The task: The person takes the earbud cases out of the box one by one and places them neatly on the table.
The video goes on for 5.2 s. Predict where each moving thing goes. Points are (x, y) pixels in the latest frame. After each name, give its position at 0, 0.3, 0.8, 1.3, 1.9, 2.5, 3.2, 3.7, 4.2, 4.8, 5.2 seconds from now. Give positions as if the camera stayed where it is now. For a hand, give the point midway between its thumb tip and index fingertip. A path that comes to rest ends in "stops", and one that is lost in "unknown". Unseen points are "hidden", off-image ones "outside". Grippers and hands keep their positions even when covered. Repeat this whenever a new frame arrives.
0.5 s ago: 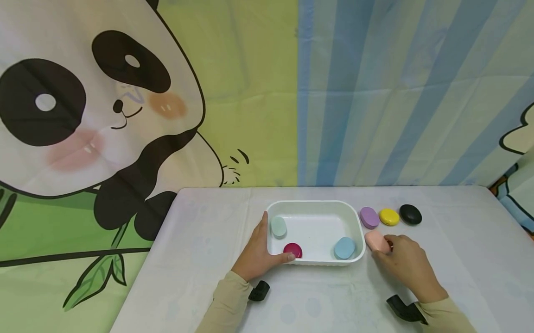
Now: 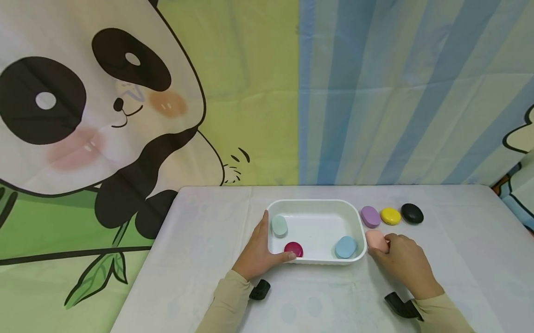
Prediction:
light blue earbud case: (345, 247) (345, 247) (345, 247) (345, 247) (345, 247) (342, 248) (338, 246) (335, 245) (335, 237) (343, 235) (352, 233)
right hand: (378, 250) (379, 247) (376, 233) (354, 232) (341, 241) (342, 249) (340, 247) (336, 247) (337, 239) (344, 239) (352, 236)

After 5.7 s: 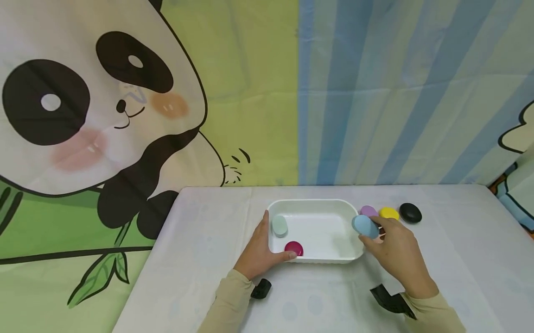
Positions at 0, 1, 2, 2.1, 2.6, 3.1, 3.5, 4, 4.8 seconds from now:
light blue earbud case: (365, 227) (392, 225) (396, 234) stops
right hand: (364, 229) (391, 229) (396, 241) (396, 242) (398, 238) (388, 226) (358, 220) (324, 223) (290, 229)

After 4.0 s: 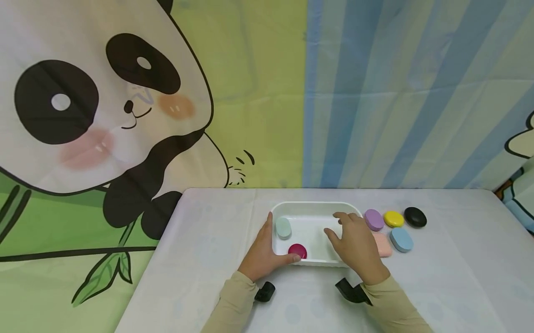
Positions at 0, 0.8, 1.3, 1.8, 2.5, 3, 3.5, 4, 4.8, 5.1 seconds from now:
mint green earbud case: (283, 228) (283, 228) (283, 228) (282, 228) (287, 226) (294, 223) (302, 221) (314, 219) (346, 220) (355, 223)
right hand: (329, 225) (294, 231) (285, 231) (281, 230) (288, 229) (295, 226) (303, 223) (315, 222) (348, 224) (358, 229)

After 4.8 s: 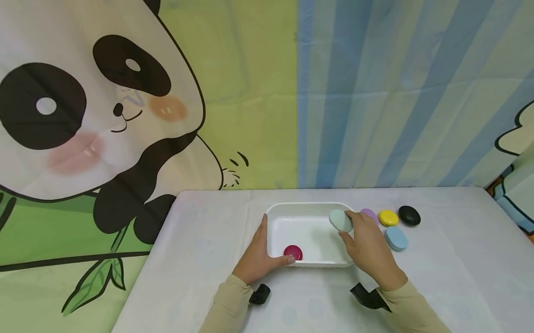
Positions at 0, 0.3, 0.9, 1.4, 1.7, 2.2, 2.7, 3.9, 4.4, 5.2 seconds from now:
mint green earbud case: (340, 220) (350, 224) (377, 227) (399, 231) (411, 233) (417, 234) (418, 236) stops
right hand: (343, 224) (353, 229) (377, 229) (402, 236) (415, 240) (423, 240) (424, 242) (332, 231) (300, 242) (287, 257)

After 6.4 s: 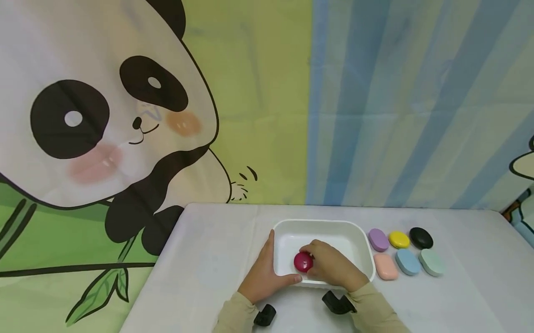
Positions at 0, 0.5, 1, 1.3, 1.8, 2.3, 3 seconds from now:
round magenta earbud case: (303, 262) (315, 253) (331, 249) (342, 251) (364, 258) (384, 267) (400, 280)
right hand: (302, 264) (314, 256) (331, 254) (342, 255) (364, 262) (384, 272) (399, 286)

